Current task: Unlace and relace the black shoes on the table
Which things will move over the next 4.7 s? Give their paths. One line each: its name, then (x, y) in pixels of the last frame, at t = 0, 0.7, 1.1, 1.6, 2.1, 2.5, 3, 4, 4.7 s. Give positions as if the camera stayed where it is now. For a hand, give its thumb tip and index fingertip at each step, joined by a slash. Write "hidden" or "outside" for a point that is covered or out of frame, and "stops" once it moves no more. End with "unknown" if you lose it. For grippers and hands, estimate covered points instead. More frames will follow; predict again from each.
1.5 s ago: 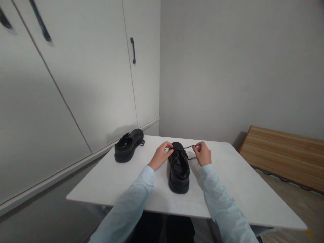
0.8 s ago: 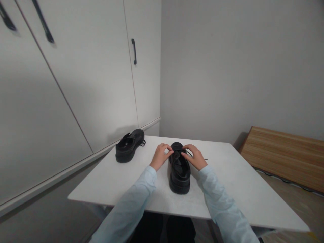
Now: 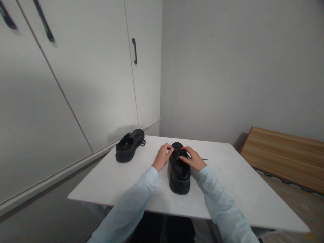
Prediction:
black shoelace: (178, 151) (178, 151) (178, 150) (176, 151) (172, 150) (168, 146) (167, 144) (175, 146) (180, 152)
left hand: (173, 149)/(172, 150) (175, 153)/(174, 150) (175, 149)/(171, 148) (173, 152)/(172, 148) (168, 151)/(169, 152) (163, 145)/(164, 145) (163, 139)/(163, 142) (173, 148)/(174, 147) (179, 157)/(181, 152)
right hand: (180, 157)/(180, 150) (180, 157)/(180, 149) (180, 158)/(180, 149) (180, 158)/(180, 149) (181, 157)/(180, 149) (181, 157)/(180, 149) (181, 157)/(181, 149) (180, 156)/(180, 142) (180, 155)/(179, 155)

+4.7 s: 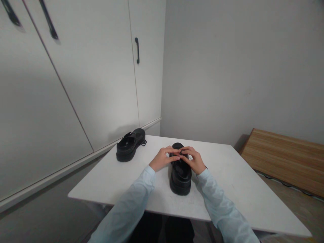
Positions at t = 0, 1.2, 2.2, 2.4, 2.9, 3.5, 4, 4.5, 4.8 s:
black shoelace: (181, 153) (190, 152) (179, 151) (179, 151) (173, 147) (171, 144) (171, 150) (168, 149) (169, 144)
left hand: (180, 158)/(182, 152) (172, 151)/(174, 149) (172, 150)/(172, 150) (172, 150)/(172, 150) (169, 146)/(169, 147) (168, 144)/(167, 146) (171, 153)/(172, 150) (169, 151)/(167, 151) (166, 146)/(164, 147)
right hand: (180, 155)/(180, 155) (193, 154)/(189, 148) (181, 156)/(183, 151) (181, 155)/(183, 151) (181, 155)/(183, 151) (183, 157)/(184, 150) (183, 161)/(184, 151) stops

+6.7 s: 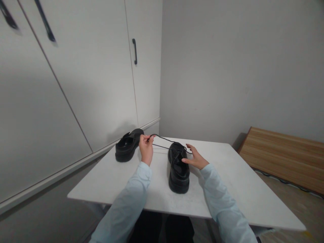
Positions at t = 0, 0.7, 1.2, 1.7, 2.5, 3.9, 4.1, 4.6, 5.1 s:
black shoelace: (160, 138) (153, 141) (167, 150) (167, 153) (165, 148) (149, 139) (148, 139) (150, 141) (149, 144)
left hand: (153, 137)/(150, 139) (141, 136)/(139, 137) (169, 146)/(167, 146) (170, 152)/(168, 152) (164, 148)/(163, 149) (146, 136)/(143, 138) (145, 136)/(143, 137) (149, 142)/(150, 142) (154, 148)/(156, 146)

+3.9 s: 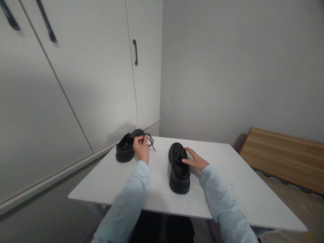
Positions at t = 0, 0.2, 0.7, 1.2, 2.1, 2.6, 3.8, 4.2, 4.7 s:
black shoelace: (150, 140) (148, 139) (151, 142) (150, 144) (147, 146) stops
left hand: (146, 136)/(143, 138) (145, 136)/(143, 138) (149, 143)/(151, 142) (155, 148)/(156, 146) (156, 151)/(159, 151) (178, 153)/(181, 152) unknown

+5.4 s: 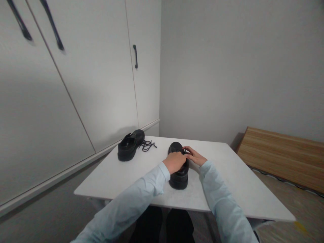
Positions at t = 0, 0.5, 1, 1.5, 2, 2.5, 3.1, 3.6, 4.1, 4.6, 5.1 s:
black leather shoe: (179, 169) (180, 170) (180, 169) (180, 170) (180, 168) (180, 168) (179, 165) (180, 164) stops
gray insole: hidden hidden (182, 161) (179, 169) (177, 170) (176, 172) (168, 168) (158, 173) (159, 160) (162, 156) (147, 146)
left hand: (182, 163)/(181, 164) (182, 164)/(179, 162) (182, 160)/(181, 159) (178, 173)/(178, 170) (181, 162)/(176, 157) (177, 166)/(176, 159) (167, 161)/(169, 160) (159, 166)/(161, 166) (161, 163)/(162, 163) (160, 164)/(164, 155) (146, 152)/(148, 147)

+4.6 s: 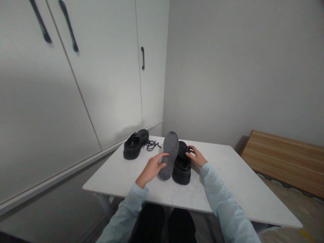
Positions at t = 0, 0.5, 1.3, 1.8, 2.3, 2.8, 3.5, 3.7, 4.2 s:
black leather shoe: (182, 164) (182, 163) (181, 163) (182, 162) (182, 162) (182, 161) (173, 150) (165, 142) (153, 146)
gray insole: (169, 155) (153, 146) (153, 146) (155, 147) (155, 147) (155, 147) (155, 147) (155, 147) hidden
left hand: (165, 164)/(169, 155) (150, 152)/(152, 147) (155, 155)/(154, 150) (190, 173)/(188, 159) (185, 184)/(188, 165) (185, 178)/(190, 163) (170, 159)/(177, 147) (162, 153)/(170, 142) (151, 157)/(158, 145)

